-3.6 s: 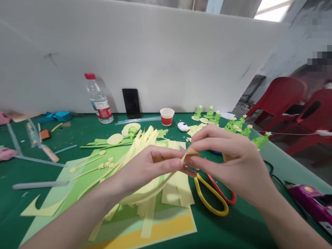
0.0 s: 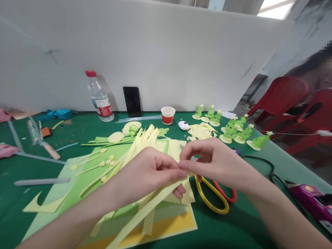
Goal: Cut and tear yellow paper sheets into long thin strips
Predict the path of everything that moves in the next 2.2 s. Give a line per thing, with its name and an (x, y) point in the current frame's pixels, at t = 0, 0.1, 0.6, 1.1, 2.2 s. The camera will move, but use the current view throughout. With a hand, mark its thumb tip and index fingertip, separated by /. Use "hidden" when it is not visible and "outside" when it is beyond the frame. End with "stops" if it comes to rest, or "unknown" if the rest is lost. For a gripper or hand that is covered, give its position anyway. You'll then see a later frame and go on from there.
long pale yellow paper strip: (150, 206) (148, 209) (144, 209) (148, 206) (144, 208)
left hand: (190, 172)/(188, 196) (191, 178)/(187, 202) (184, 186)/(175, 209) (186, 183)/(181, 210) (188, 195)/(180, 214)
right hand: (178, 166)/(183, 172) (178, 173)/(182, 182) (198, 167)/(200, 172) (197, 176)/(199, 187) (200, 185)/(203, 191)

